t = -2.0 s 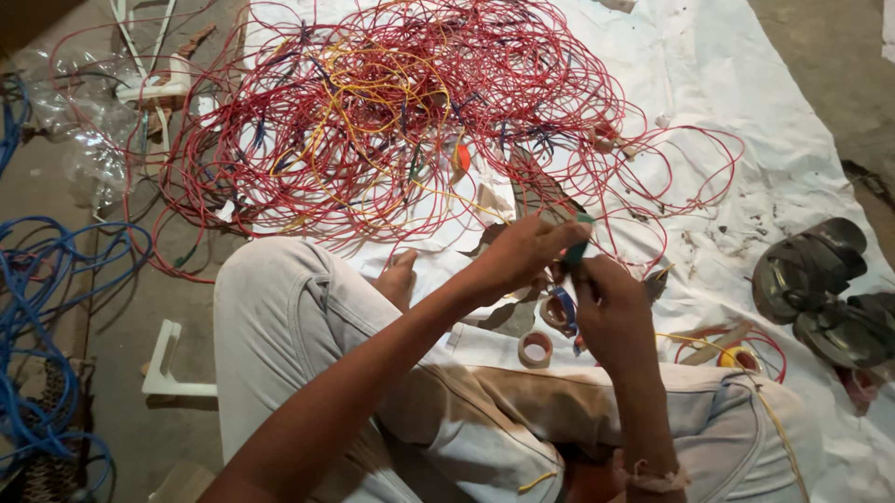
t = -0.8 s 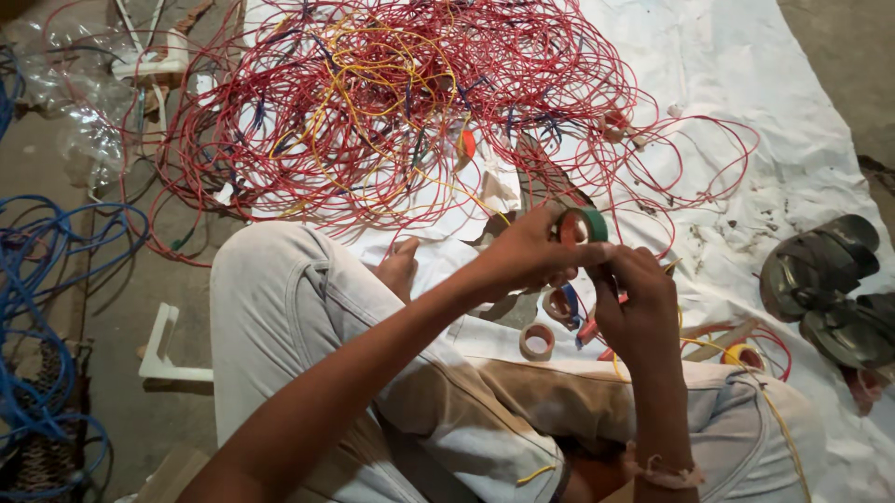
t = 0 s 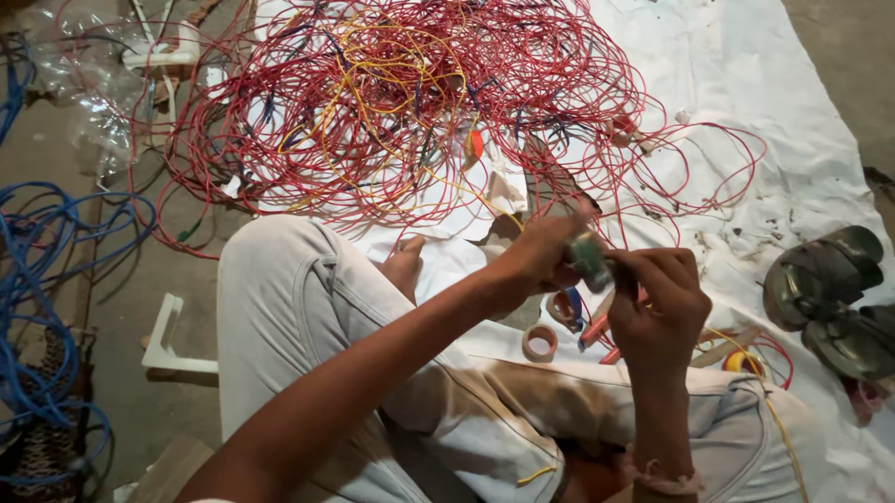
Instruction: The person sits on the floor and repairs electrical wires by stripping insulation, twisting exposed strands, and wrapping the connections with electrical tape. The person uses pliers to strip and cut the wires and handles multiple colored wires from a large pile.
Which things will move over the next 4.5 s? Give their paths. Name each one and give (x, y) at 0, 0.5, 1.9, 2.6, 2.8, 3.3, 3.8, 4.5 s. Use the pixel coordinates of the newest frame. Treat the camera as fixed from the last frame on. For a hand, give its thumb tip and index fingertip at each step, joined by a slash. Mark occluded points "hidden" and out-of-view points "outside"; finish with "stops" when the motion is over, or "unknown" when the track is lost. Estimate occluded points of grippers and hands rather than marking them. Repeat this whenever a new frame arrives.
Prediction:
green electrical tape roll: (589, 261) (569, 233) (583, 269) (609, 287) (598, 262) (603, 268) (646, 261) (591, 264)
left hand: (591, 202)/(593, 254) (588, 218)/(574, 246) (585, 234)/(585, 260) (602, 234)/(570, 280) (599, 253)/(579, 261) (585, 242)/(583, 236) (569, 251)/(567, 241) (582, 240)/(576, 233)
right hand: (623, 268)/(614, 248) (607, 282)/(597, 259) (621, 269)/(618, 257) (641, 266)/(640, 250) (636, 256)/(649, 239) (588, 262)/(588, 266) (665, 282)/(652, 262) (588, 252)/(618, 254)

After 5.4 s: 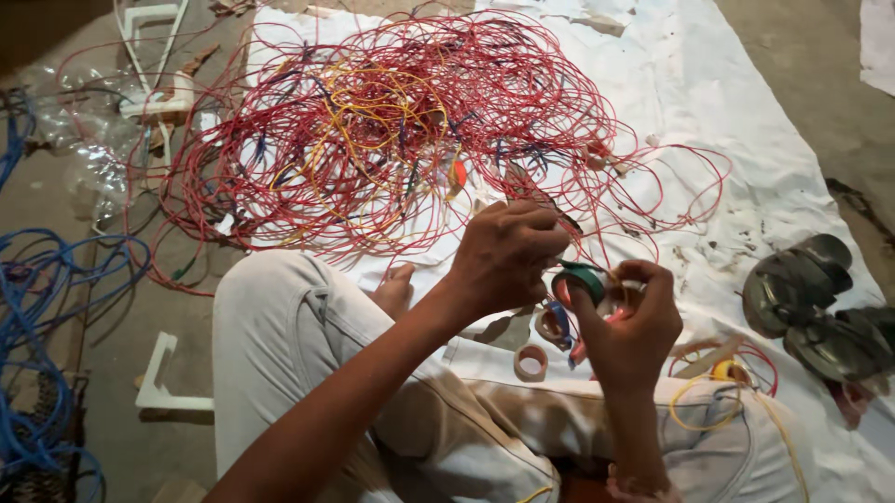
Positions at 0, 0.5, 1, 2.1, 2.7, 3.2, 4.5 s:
green electrical tape roll: (578, 286) (579, 283) (588, 249) (607, 269) (578, 285) (612, 272) (588, 265)
left hand: (553, 262)/(546, 253) (567, 269)/(548, 262) (560, 276)/(567, 260) (554, 274)/(550, 264) (569, 258)/(560, 251) (548, 273)/(548, 259) (551, 308)/(553, 286)
right hand: (571, 287)/(617, 277) (573, 285)/(593, 281) (597, 298)/(586, 267) (616, 294)/(611, 277) (576, 276)/(602, 282) (622, 319)/(626, 274) (590, 315)/(593, 278)

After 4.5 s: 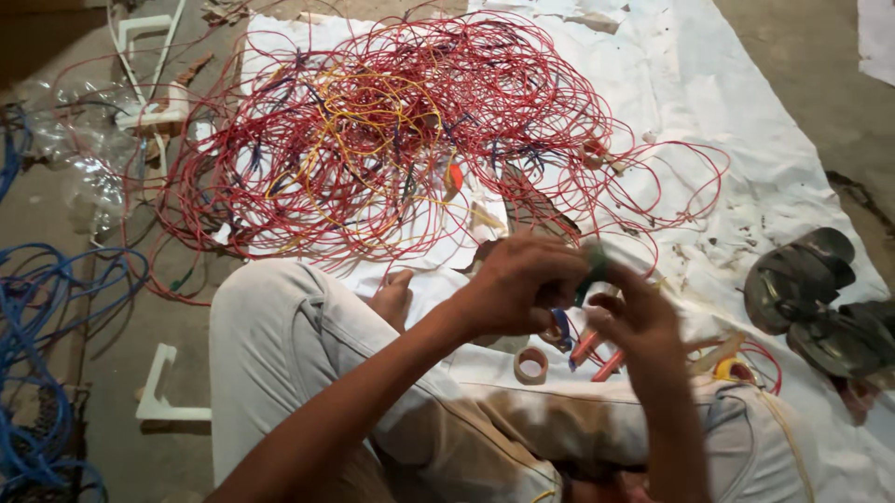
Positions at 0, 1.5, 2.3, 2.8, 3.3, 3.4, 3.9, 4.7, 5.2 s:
green electrical tape roll: (590, 265) (578, 281) (532, 336) (532, 314) (592, 354) (607, 364) (664, 346) (613, 322) (615, 314)
yellow wire: (582, 279) (574, 263) (573, 290) (557, 286) (551, 270) (568, 244) (538, 224) (539, 260) (581, 273)
left hand: (552, 311)/(554, 288) (567, 262)/(570, 247) (558, 261)/(538, 270) (536, 240)/(526, 251) (508, 199)/(492, 218) (508, 195)/(480, 219) (417, 129)/(396, 110) (508, 247)/(502, 251) (560, 277)/(554, 272)
right hand: (593, 317)/(596, 278) (571, 294)/(615, 292) (542, 298)/(563, 275) (524, 307)/(544, 271) (554, 336)/(532, 333) (591, 332)/(565, 331) (705, 303)/(679, 304) (621, 291)/(611, 295) (637, 290)/(626, 298)

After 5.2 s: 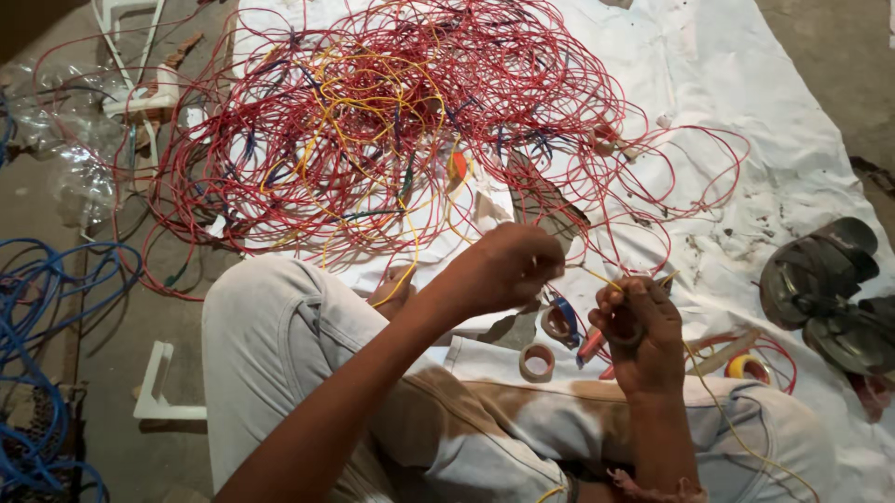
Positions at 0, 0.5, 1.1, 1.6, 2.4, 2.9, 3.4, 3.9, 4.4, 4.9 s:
green electrical tape roll: (621, 321) (599, 336) (569, 360) (539, 351) stops
red-handled pliers: (598, 341) (598, 341) (598, 341) (623, 320) (477, 370) (526, 344) (549, 329) (554, 322) (566, 318) (559, 317)
yellow wire: (580, 268) (582, 265) (571, 262) (573, 266) (541, 242) (546, 236) (553, 244) (554, 247) (545, 233) (546, 229)
strip of blue tape: hidden hidden hidden hidden (490, 427) (518, 427) (543, 435) (544, 427) (545, 427) (527, 436)
left hand: (558, 274)/(552, 268) (570, 263)/(561, 258) (560, 264)/(555, 257) (564, 264)/(556, 259) (528, 242)/(533, 235) (530, 238)/(533, 231) (536, 252)/(545, 246) (539, 254)/(548, 252) (537, 239)/(537, 235) (537, 237)/(528, 235)
right hand: (638, 284)/(626, 293) (639, 280)/(583, 305) (592, 326)/(595, 331) (593, 319)/(622, 333) (505, 383)/(469, 354) (518, 358)/(512, 323) (534, 355)/(527, 324) (540, 312)/(534, 308) (556, 309)/(548, 311) (544, 318)/(538, 315)

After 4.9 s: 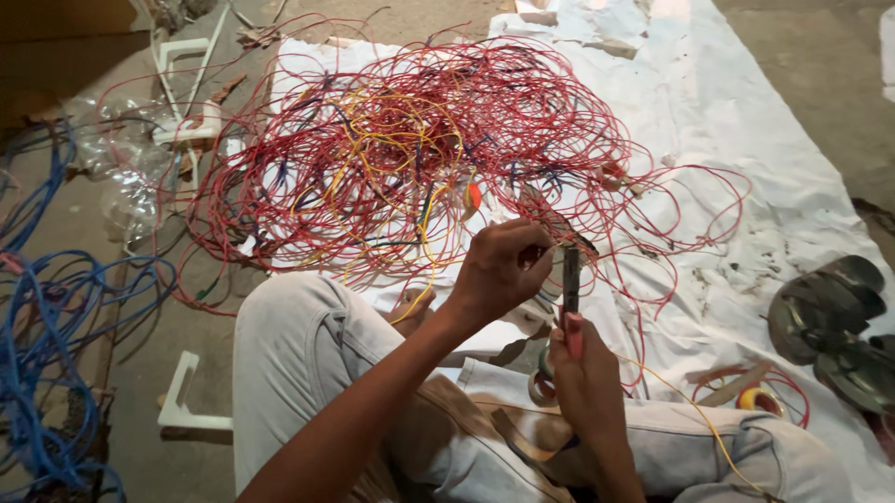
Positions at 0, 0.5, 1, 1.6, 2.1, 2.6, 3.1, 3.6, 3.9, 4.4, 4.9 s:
red-handled pliers: (571, 316) (572, 317) (577, 318) (602, 310) (693, 311) (745, 338) (722, 351) (625, 317) (583, 325) stops
yellow wire: (559, 246) (563, 264) (571, 248) (535, 220) (552, 238) (589, 328) (520, 229) (559, 275) (568, 261) (565, 259) (570, 281)
strip of blue tape: (538, 450) (542, 447) (555, 438) (543, 416) (615, 411) (564, 351) (519, 298) (479, 250) stops
left hand: (551, 253)/(542, 252) (563, 281)/(560, 274) (570, 279)/(566, 273) (538, 226)/(534, 219) (541, 246)/(542, 242) (618, 370)/(619, 359) (527, 247)/(524, 242) (552, 290)/(557, 278) (537, 279)/(556, 269) (551, 262)/(545, 259) (566, 291)/(559, 282)
right hand: (556, 334)/(551, 332) (557, 329)/(557, 328) (553, 325)/(555, 329) (581, 319)/(568, 307) (661, 305)/(676, 329) (727, 316)/(730, 310) (701, 332)/(711, 340) (609, 332)/(610, 322) (579, 354)/(568, 333) (568, 355)/(562, 344) (569, 348)/(567, 336)

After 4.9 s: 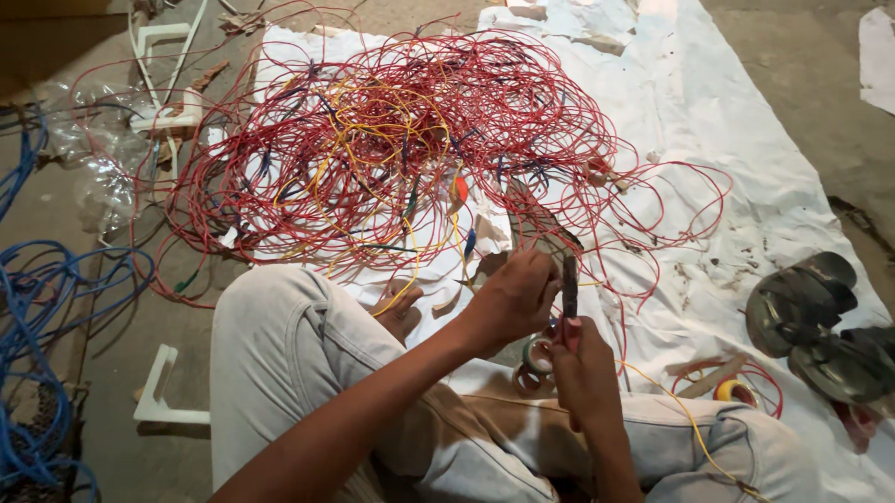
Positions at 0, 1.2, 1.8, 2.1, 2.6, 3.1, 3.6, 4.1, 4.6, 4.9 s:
red-handled pliers: (571, 324) (569, 320) (589, 320) (562, 331) (582, 325) (598, 329) (611, 333) (592, 332) (594, 340) (660, 365)
yellow wire: (559, 275) (568, 277) (547, 284) (547, 262) (556, 269) (563, 282) (564, 279) (558, 279) (558, 278) (474, 208)
left hand: (556, 286)/(549, 276) (563, 286)/(563, 277) (544, 306)/(503, 304) (535, 232)/(565, 257) (585, 289)/(553, 297) (578, 298)/(562, 296) (585, 311)/(554, 303) (584, 295)/(549, 300) (589, 301)/(545, 298) (534, 246)/(502, 224)
right hand: (558, 342)/(556, 330) (557, 350)/(550, 324) (576, 348)/(572, 330) (552, 354)/(549, 335) (566, 345)/(571, 310) (579, 333)/(577, 310) (594, 336)/(585, 319) (580, 321)/(588, 319) (579, 321)/(589, 320) (662, 330)/(665, 351)

